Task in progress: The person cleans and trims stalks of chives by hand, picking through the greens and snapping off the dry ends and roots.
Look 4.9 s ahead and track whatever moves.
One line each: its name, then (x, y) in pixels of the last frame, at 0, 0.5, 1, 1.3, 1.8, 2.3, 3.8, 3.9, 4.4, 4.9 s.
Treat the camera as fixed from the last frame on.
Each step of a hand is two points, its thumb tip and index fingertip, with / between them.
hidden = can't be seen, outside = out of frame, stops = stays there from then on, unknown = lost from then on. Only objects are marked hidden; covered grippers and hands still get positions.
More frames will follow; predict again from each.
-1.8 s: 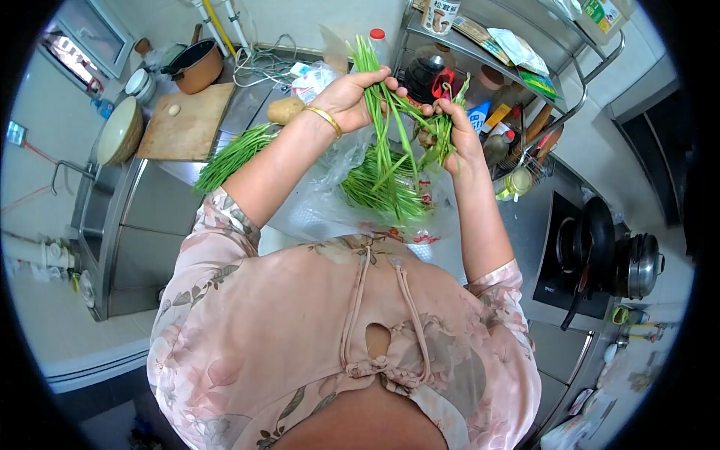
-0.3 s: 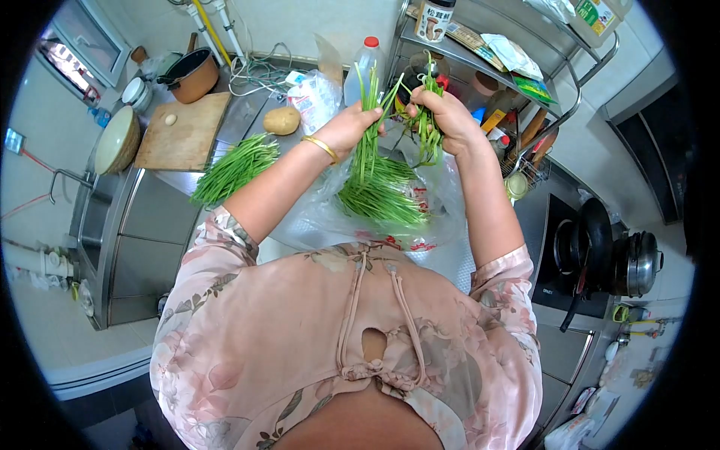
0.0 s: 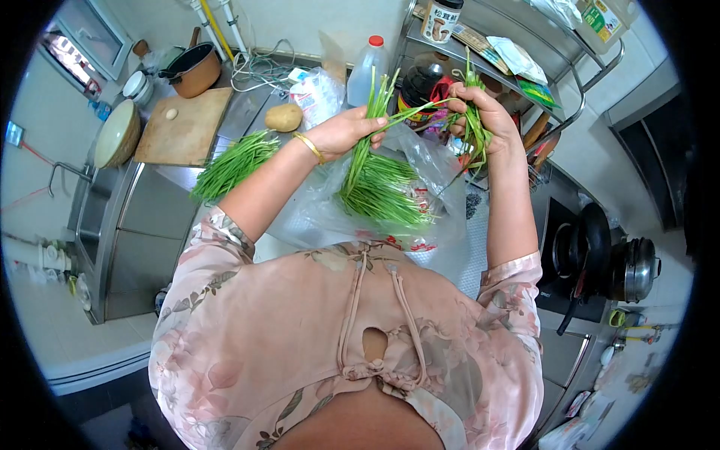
first bunch of green chives: (367, 135) (361, 138) (378, 150) (378, 147) (367, 145) (362, 135) (381, 136) (376, 138) (368, 132) (356, 141)
handful of wilted chive trimmings: (474, 117) (496, 130) (414, 114) (426, 116) (429, 127) (504, 132) (411, 97) (410, 98) (417, 114) (436, 123)
left hand: (387, 121)/(386, 127) (380, 126)/(381, 133) (400, 131)/(402, 125) (390, 119)/(399, 121) (389, 125)/(394, 127) (361, 90)/(371, 92) (389, 110)/(398, 105) (385, 110)/(394, 105) (386, 112)/(391, 112) (377, 119)/(378, 125)
right hand: (460, 87)/(456, 91) (480, 107)/(481, 108) (390, 106)/(397, 108) (403, 106)/(402, 108) (419, 109)/(416, 115) (495, 102)/(493, 102) (386, 90)/(389, 92) (388, 91)/(388, 92) (401, 103)/(397, 111) (419, 123)/(417, 126)

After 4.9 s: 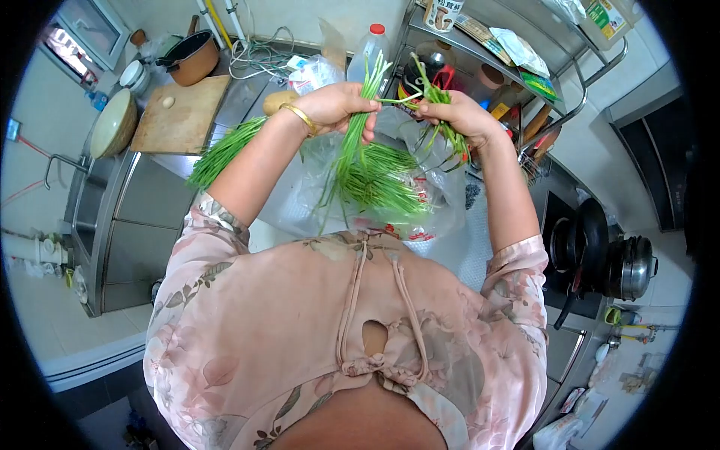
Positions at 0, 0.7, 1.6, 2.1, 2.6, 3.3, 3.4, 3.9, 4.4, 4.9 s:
first bunch of green chives: (357, 126) (364, 111) (359, 115) (364, 119) (371, 117) (368, 116) (367, 117) (370, 117) (337, 126) (371, 122)
handful of wilted chive trimmings: (439, 110) (470, 110) (463, 110) (493, 101) (414, 93) (419, 88) (417, 86) (422, 84) (445, 80) (425, 95)
left hand: (378, 104)/(380, 110) (358, 71)/(370, 72) (355, 74)/(361, 78) (378, 97)/(386, 90) (391, 103)/(400, 91) (392, 92)/(397, 84) (393, 90)/(397, 86) (384, 87)/(390, 90) (347, 93)/(353, 97) (395, 86)/(402, 93)
right hand: (421, 109)/(419, 113) (452, 99)/(455, 101) (455, 87)/(449, 92) (488, 72)/(487, 77) (396, 95)/(398, 89) (404, 84)/(397, 84) (400, 83)/(397, 81) (408, 78)/(408, 75) (430, 73)/(433, 71) (407, 90)/(408, 89)

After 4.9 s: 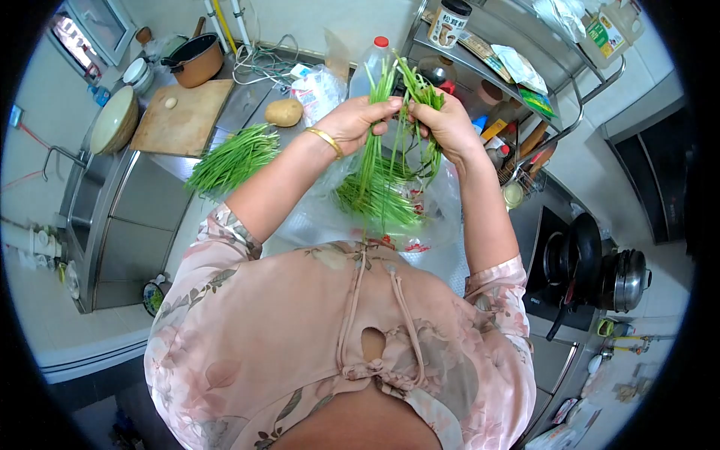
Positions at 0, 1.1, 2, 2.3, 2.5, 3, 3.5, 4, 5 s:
first bunch of green chives: (374, 135) (376, 112) (378, 111) (373, 109) (369, 108) (356, 111) (352, 101) (355, 91) (364, 85)
handful of wilted chive trimmings: (428, 110) (444, 129) (412, 129) (415, 122) (417, 126) (428, 111) (427, 123) (402, 123) (405, 120)
left hand: (399, 101)/(405, 108) (373, 61)/(381, 67) (374, 60)/(385, 67) (376, 61)/(384, 68) (376, 65)/(384, 73) (351, 64)/(363, 72) (344, 53)/(359, 61) (346, 48)/(361, 56) (354, 38)/(367, 45)
right hand: (410, 105)/(411, 104) (422, 133)/(428, 125) (389, 132)/(394, 127) (392, 121)/(392, 121) (397, 122)/(398, 122) (411, 110)/(414, 110) (407, 120)/(404, 122) (380, 125)/(383, 119) (391, 121)/(393, 120)

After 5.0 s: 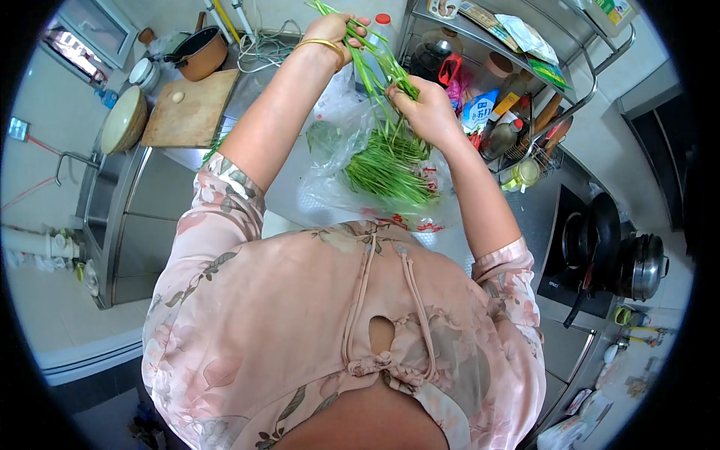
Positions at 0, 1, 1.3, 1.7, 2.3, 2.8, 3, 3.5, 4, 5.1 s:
first bunch of green chives: (359, 58) (352, 51) (347, 50) (268, 66) (239, 140) (250, 138) hidden hidden hidden hidden
handful of wilted chive trimmings: (406, 92) (395, 105) (384, 105) (463, 108) (434, 185) (439, 194) (440, 190) (447, 189) (514, 142) (188, 208)
small bunch of long green chives: hidden hidden hidden hidden hidden hidden hidden (406, 166) (364, 89) (160, 248)
left hand: (348, 14)/(361, 20) (335, 9)/(349, 12) (331, 11)/(344, 15) (268, 27)/(271, 32) (242, 123)/(246, 116) (265, 111)/(259, 89) (317, 107)/(321, 94) (401, 172)/(414, 152) (364, 62)/(381, 65) (122, 237)/(133, 214)
right hand: (391, 94)/(394, 93) (383, 114)/(392, 112) (375, 115)/(385, 104) (447, 100)/(445, 100) (420, 178)/(424, 168) (427, 194)/(428, 184) (428, 189)/(429, 180) (424, 170)/(422, 172) (503, 125)/(497, 124) (161, 241)/(162, 229)

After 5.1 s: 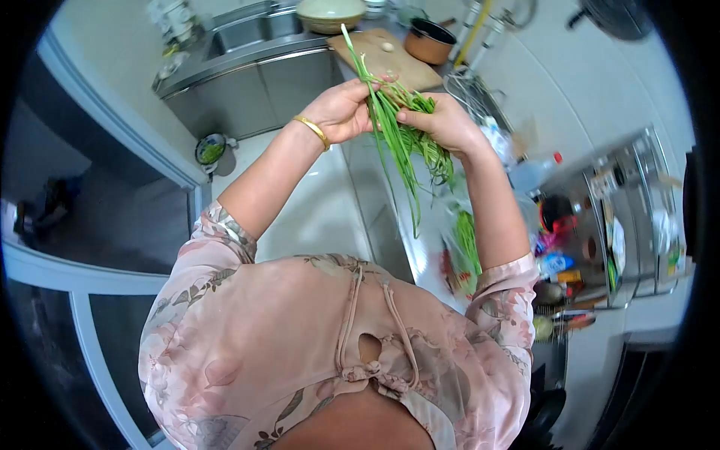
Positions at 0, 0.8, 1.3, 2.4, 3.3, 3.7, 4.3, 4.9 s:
handful of wilted chive trimmings: (423, 126) (228, 79) (194, 80) (213, 151) stops
small bunch of long green chives: (386, 118) (155, 107) (137, 87) (125, 69) (141, 47) stops
left hand: (378, 76)/(397, 79) (149, 87)/(157, 88) (137, 74)/(142, 77) (121, 60)/(126, 60) (134, 35)/(140, 34) stops
right hand: (400, 117)/(399, 112) (153, 70)/(155, 75) (142, 62)/(144, 63) (136, 59)/(139, 62) (144, 39)/(147, 42) (154, 33)/(154, 36) (149, 44)/(150, 46) (148, 57)/(149, 58)

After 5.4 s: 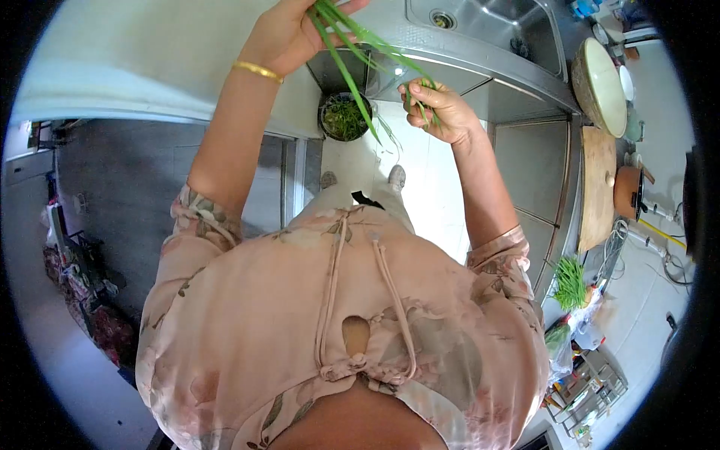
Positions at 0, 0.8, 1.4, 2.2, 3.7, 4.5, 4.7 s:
small bunch of long green chives: (341, 34) (369, 126) (365, 132) (320, 52) (244, 12) (187, 84) (173, 80)
left hand: outside (369, 121)/(371, 123) (369, 134)/(369, 134) (336, 47)/(337, 51) outside (161, 28)/(174, 30) (160, 50)/(175, 53)
right hand: (412, 87)/(403, 92) (391, 147)/(392, 144) (386, 133)/(388, 134) (363, 86)/(371, 68) (301, 86)/(314, 99) (325, 97)/(332, 95) (308, 86)/(329, 82)

